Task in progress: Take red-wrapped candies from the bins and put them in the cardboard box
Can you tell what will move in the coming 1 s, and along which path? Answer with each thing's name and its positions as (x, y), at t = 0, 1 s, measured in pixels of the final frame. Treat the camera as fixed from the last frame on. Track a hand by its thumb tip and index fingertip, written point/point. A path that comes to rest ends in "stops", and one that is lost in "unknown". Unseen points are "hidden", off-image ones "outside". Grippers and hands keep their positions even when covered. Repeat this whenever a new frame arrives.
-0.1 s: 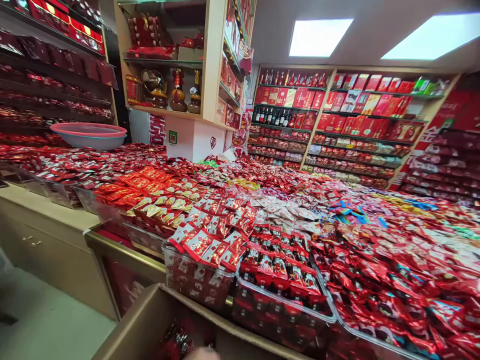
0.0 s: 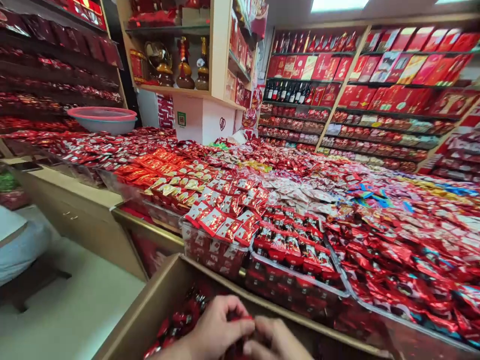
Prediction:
red and black wrapped candy: (246, 322) (259, 318)
left hand: (252, 323)/(247, 325) (255, 327)/(252, 296)

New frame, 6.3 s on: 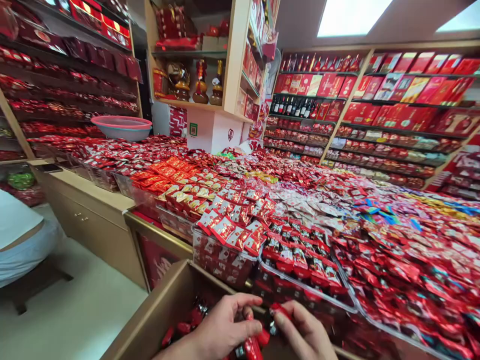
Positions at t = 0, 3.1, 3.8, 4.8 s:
red and black wrapped candy: hidden (250, 318) (277, 311) (303, 234)
handful of red wrapped candies: (250, 347) hidden (251, 311) hidden
right hand: (277, 315)/(276, 328) (252, 330)/(257, 316) (272, 322)/(270, 309) (301, 237)/(300, 224)

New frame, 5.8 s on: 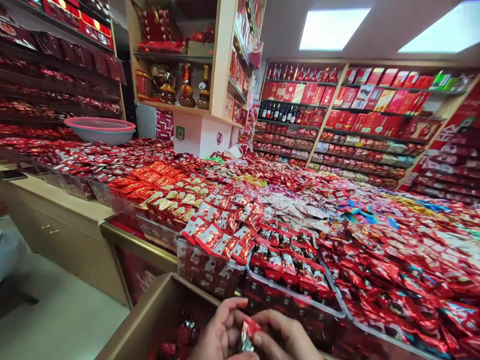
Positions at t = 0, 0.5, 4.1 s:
red and black wrapped candy: (249, 335) (263, 331) hidden
left hand: (255, 358)/(248, 304) (262, 339)/(258, 314) outside
right hand: (251, 335)/(247, 335) (271, 318)/(270, 328) outside

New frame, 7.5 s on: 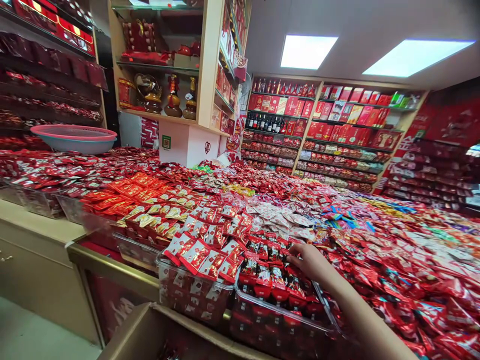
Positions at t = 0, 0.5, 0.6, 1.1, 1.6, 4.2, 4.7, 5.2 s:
red and black wrapped candy: hidden hidden hidden hidden hidden hidden outside (239, 343)
right hand: (289, 256)/(289, 256) (287, 262)/(286, 268) (262, 318)/(260, 318) outside/(252, 359) outside/(250, 340) (254, 228)/(259, 231) (222, 355)/(233, 349) (240, 352)/outside

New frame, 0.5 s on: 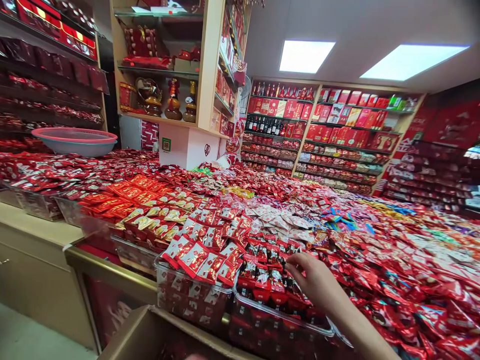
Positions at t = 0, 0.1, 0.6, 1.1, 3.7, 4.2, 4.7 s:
red and black wrapped candy: hidden hidden hidden hidden hidden outside (238, 348)
right hand: (286, 265)/(286, 271) (261, 322)/(260, 323) outside outside/(249, 345) (253, 230)/(259, 234) outside/(232, 355) (238, 358)/outside

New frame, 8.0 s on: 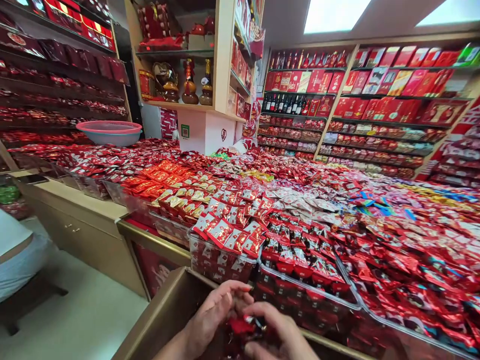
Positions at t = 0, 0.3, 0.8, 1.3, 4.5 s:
red and black wrapped candy: (246, 326) (266, 315) (262, 324) (266, 319) hidden
left hand: (236, 300)/(251, 293) (261, 313)/(258, 305) (268, 316)/(259, 319) (263, 306)/(257, 304) (241, 296)/(258, 303)
right hand: (248, 344)/(244, 317) (273, 338)/(267, 326) (265, 338)/(271, 353) (272, 321)/(273, 323) unknown

